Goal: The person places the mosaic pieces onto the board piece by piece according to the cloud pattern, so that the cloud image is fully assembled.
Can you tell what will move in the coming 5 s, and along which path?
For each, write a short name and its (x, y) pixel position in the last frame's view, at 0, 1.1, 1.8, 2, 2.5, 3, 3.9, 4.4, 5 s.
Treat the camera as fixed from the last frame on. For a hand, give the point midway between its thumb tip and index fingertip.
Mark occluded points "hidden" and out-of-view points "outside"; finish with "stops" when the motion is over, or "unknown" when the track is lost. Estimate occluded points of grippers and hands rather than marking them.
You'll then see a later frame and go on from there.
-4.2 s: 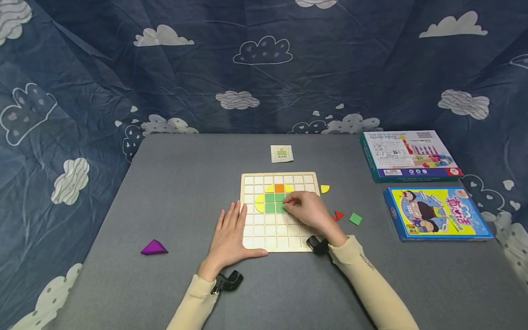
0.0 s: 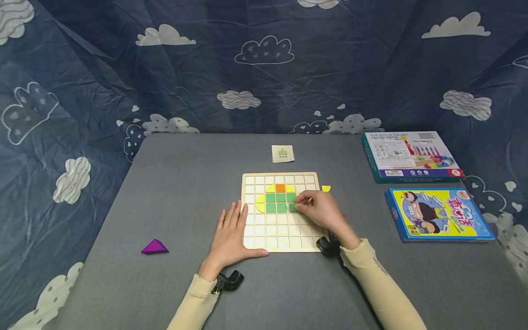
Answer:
yellow quarter-circle tile: (326, 188) (326, 188) (326, 188) (326, 188) (325, 188) (325, 189) (328, 189) (328, 191) (315, 199)
right hand: (302, 204) (302, 203) (301, 206) (305, 202) (325, 188) (333, 185) (332, 189) (335, 190) (323, 199)

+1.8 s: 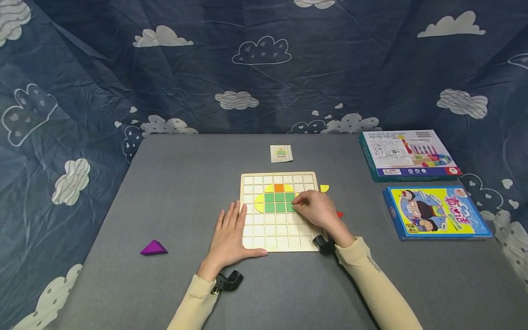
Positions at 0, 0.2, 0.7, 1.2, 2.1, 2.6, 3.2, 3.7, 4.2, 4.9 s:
yellow quarter-circle tile: (324, 188) (324, 188) (324, 188) (323, 188) (326, 188) (327, 190) (314, 198) (303, 205) stops
right hand: (300, 205) (304, 201) (323, 187) (331, 184) (330, 188) (334, 190) (322, 199) (313, 202) stops

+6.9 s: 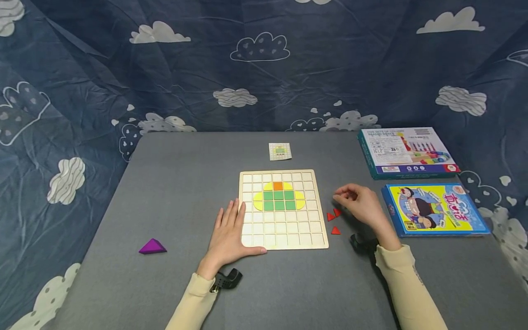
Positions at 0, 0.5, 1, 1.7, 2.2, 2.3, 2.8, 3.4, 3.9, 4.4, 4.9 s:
red triangle tile: (337, 213) (336, 211) (337, 212) (337, 212) (337, 212) (337, 212) (334, 209) (290, 210) (270, 216) stops
right hand: (342, 196) (343, 210) (344, 211) (346, 211) (346, 212) (346, 212) (342, 210) (298, 212) (279, 215) stops

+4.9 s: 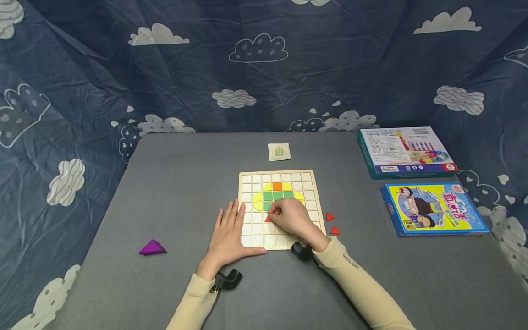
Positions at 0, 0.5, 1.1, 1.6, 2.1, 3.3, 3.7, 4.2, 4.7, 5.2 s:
red triangle tile: (329, 216) (329, 216) (329, 216) (329, 216) (329, 215) (318, 210) (292, 213) (280, 217) stops
right hand: (276, 215) (281, 218) (319, 205) (335, 210) (334, 214) (324, 211) (299, 213) (287, 216) stops

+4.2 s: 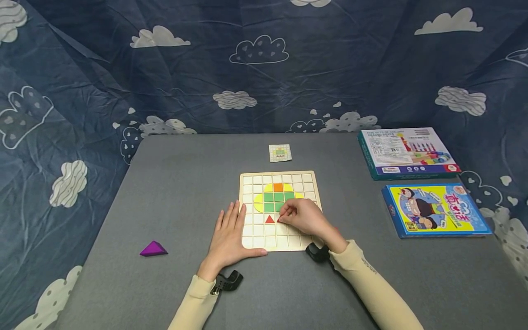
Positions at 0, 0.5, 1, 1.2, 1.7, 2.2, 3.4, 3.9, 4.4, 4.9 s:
red triangle tile: (336, 232) (336, 232) (336, 232) (336, 232) (336, 232) (336, 232) (337, 231) (334, 228) (303, 220) (291, 218)
right hand: (288, 217) (287, 217) (288, 216) (288, 217) (312, 217) (339, 223) (342, 230) (342, 228) (311, 219) (299, 217)

